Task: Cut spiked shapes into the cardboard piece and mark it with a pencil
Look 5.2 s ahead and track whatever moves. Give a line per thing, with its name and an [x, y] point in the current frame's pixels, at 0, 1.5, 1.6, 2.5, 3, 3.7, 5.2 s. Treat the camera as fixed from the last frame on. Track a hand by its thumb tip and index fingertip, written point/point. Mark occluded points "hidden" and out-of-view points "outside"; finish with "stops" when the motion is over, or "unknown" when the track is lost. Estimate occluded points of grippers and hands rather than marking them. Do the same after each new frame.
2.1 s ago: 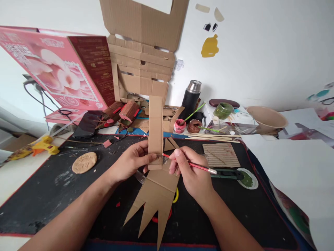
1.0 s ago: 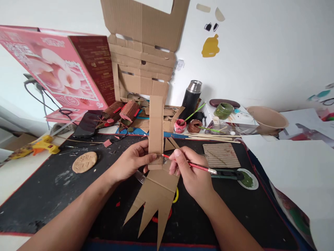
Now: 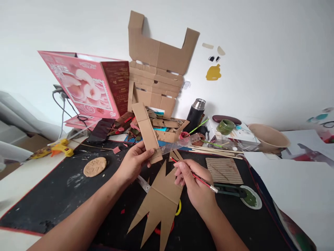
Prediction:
rectangular cardboard strip: [147, 133] [158, 139] [158, 140] [160, 148] stops
clear plastic ruler: [170, 147] [188, 159] [189, 158] [188, 157] stops
left hand: [158, 149]/[157, 145] [163, 159]/[165, 154] [162, 157]/[165, 154] [159, 152]/[166, 166] [168, 169]/[170, 164] [167, 167]/[170, 163] [167, 164]/[168, 162]

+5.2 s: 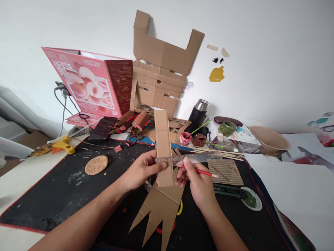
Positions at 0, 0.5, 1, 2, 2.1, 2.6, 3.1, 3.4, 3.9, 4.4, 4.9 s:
rectangular cardboard strip: [163, 148] [163, 147] [147, 133] [165, 148] stops
red pencil: [197, 170] [197, 170] [192, 176] [196, 179] stops
clear plastic ruler: [188, 158] [188, 159] [170, 141] [186, 165] stops
left hand: [170, 164]/[171, 161] [169, 165]/[171, 161] [158, 148]/[158, 142] [171, 166]/[173, 161] stops
right hand: [186, 157]/[177, 166] [185, 157]/[177, 166] [179, 162]/[175, 178] [184, 164]/[175, 168] stops

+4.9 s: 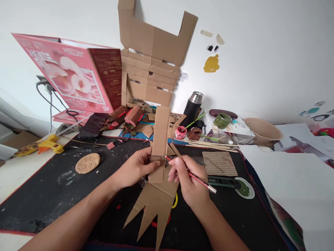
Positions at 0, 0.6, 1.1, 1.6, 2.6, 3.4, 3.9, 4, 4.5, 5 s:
rectangular cardboard strip: [160, 144] [160, 144] [160, 144] [160, 144] [153, 139] [158, 142] [161, 146] [161, 145] [161, 149] [161, 152]
red pencil: [190, 174] [190, 174] [190, 174] [190, 173] [192, 171] [195, 166] stops
clear plastic ruler: [180, 160] [180, 160] [180, 160] [181, 160] [180, 149] [187, 153] stops
left hand: [166, 162]/[167, 157] [166, 162]/[168, 157] [166, 162]/[168, 158] [167, 163]/[169, 159] [159, 154]/[162, 149] [162, 160]/[167, 157] [167, 167]/[169, 157] [166, 167]/[169, 158] [166, 166]/[169, 155] [164, 161]/[171, 157]
right hand: [177, 158]/[168, 166] [176, 158]/[168, 167] [176, 159]/[168, 167] [176, 157]/[169, 167] [177, 155]/[168, 162] [181, 150]/[173, 160] [183, 150]/[173, 158] stops

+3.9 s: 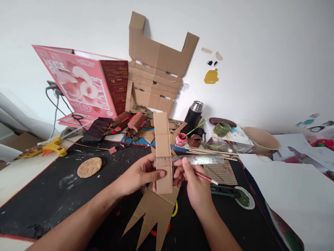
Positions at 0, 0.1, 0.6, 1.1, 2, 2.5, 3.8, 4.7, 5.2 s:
rectangular cardboard strip: [163, 152] [163, 152] [162, 155] [163, 158] stops
left hand: [168, 173]/[170, 164] [168, 173]/[170, 165] [167, 172]/[171, 161] [166, 167]/[172, 163] [165, 165]/[173, 162] [165, 165]/[172, 163] [165, 162]/[173, 162] stops

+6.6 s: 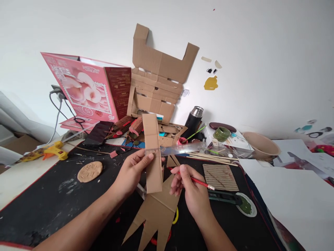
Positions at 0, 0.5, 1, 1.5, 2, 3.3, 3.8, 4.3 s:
rectangular cardboard strip: [153, 152] [160, 160] [165, 165] stops
red pencil: [193, 179] [197, 183] [199, 185] stops
clear plastic ruler: [175, 150] [182, 162] [186, 169] stops
left hand: [157, 155]/[161, 157] [166, 161]/[168, 163] [169, 169]/[172, 169] stops
right hand: [182, 164]/[172, 174] [189, 167]/[176, 176] stops

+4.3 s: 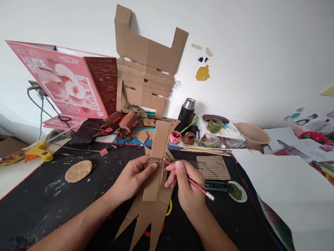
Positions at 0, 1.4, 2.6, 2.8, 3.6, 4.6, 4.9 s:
rectangular cardboard strip: [157, 160] [145, 148] [155, 160] [157, 165] [154, 172] stops
red pencil: [188, 179] [184, 181] [189, 174] [190, 172] [189, 173] stops
clear plastic ruler: [178, 163] [168, 145] [184, 161] [186, 159] [184, 159] stops
left hand: [161, 165]/[165, 165] [149, 151]/[153, 151] [160, 169]/[164, 157] [162, 175]/[166, 161] [158, 164]/[163, 158] [158, 158]/[165, 165] [158, 157]/[164, 164]
right hand: [178, 162]/[166, 171] [170, 165]/[163, 181] [177, 157]/[167, 168] [178, 156]/[169, 168] [176, 156]/[168, 168] stops

